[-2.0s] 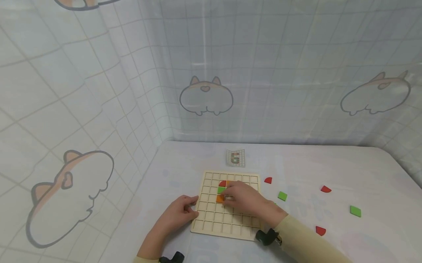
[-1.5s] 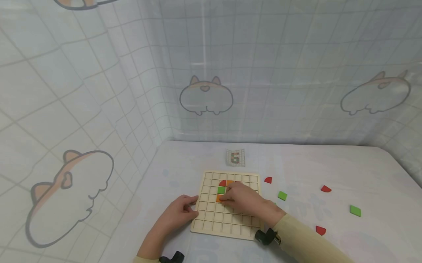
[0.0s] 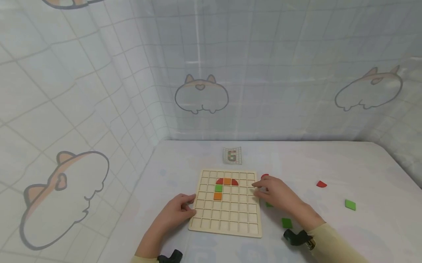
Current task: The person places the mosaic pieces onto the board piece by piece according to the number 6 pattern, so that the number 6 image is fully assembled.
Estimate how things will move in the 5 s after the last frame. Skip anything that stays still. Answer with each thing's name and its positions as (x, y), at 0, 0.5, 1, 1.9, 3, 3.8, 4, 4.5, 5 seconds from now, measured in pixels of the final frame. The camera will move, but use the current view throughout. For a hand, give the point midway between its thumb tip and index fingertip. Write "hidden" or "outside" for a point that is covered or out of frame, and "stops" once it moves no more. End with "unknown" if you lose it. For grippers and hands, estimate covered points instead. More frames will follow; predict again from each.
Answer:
green square tile: (270, 204) (270, 204) (270, 202) (268, 199) (239, 194) (227, 195) stops
right hand: (248, 192) (261, 198) (263, 207) (263, 204) (233, 198) (220, 201) (219, 201) (219, 200) (231, 196)

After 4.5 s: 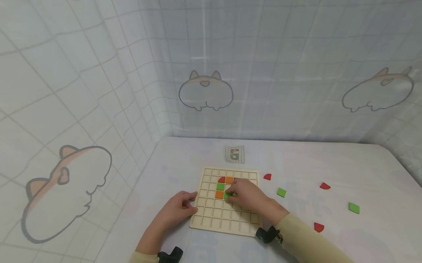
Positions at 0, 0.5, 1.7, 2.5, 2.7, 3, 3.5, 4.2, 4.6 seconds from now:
red quarter-circle tile: (268, 177) (268, 177) (268, 177) (267, 177) (269, 178) (270, 178) (271, 176) (263, 181) (254, 185)
right hand: (221, 199) (233, 196) (265, 184) (262, 181) (262, 183) (264, 184) (264, 181) (255, 186) (246, 191)

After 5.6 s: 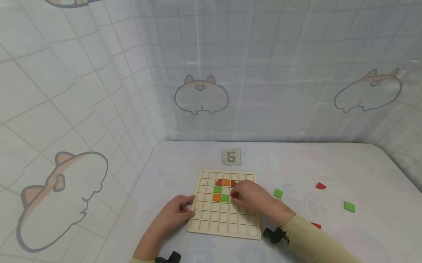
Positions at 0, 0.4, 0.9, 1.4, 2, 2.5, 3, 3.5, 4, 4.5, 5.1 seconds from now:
right hand: (227, 201) (224, 203) (230, 198) (260, 197) (284, 208) (281, 220) (280, 226) (280, 228) (280, 229) (281, 229) (278, 226)

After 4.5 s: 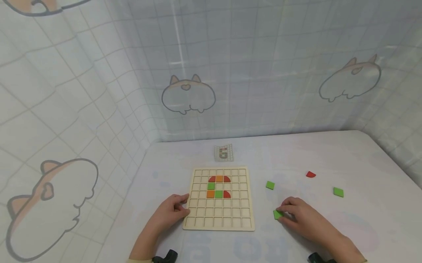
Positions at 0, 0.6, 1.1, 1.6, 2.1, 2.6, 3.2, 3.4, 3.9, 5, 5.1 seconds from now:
green square tile: (278, 214) (274, 212) (263, 208) (250, 204) (237, 203) (230, 202) stops
right hand: (273, 220) (270, 217) (259, 214) (245, 208) (232, 207) (223, 207) (221, 207) (221, 207) (232, 206) (275, 212) (278, 212)

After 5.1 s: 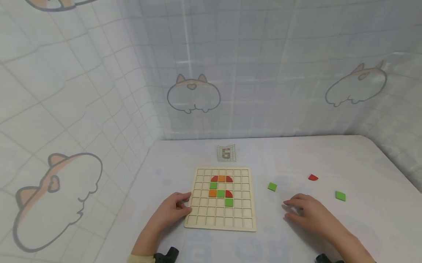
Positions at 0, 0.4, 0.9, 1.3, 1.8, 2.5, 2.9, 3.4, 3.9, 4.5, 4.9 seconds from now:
red quarter-circle tile: (309, 217) (309, 217) (309, 216) (308, 216) (305, 216) (282, 210) (264, 209) (246, 209) (233, 207) (228, 210) (228, 210)
right hand: (280, 214) (288, 215) (299, 222) (298, 222) (298, 220) (276, 215) (258, 214) (238, 214) (225, 213) (220, 216) (219, 215)

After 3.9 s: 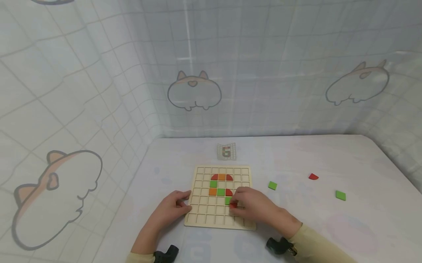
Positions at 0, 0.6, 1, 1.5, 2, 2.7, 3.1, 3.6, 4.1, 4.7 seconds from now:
right hand: (225, 212) (220, 215) (219, 214) (224, 209) (238, 198) (252, 192) (261, 188) (269, 188) stops

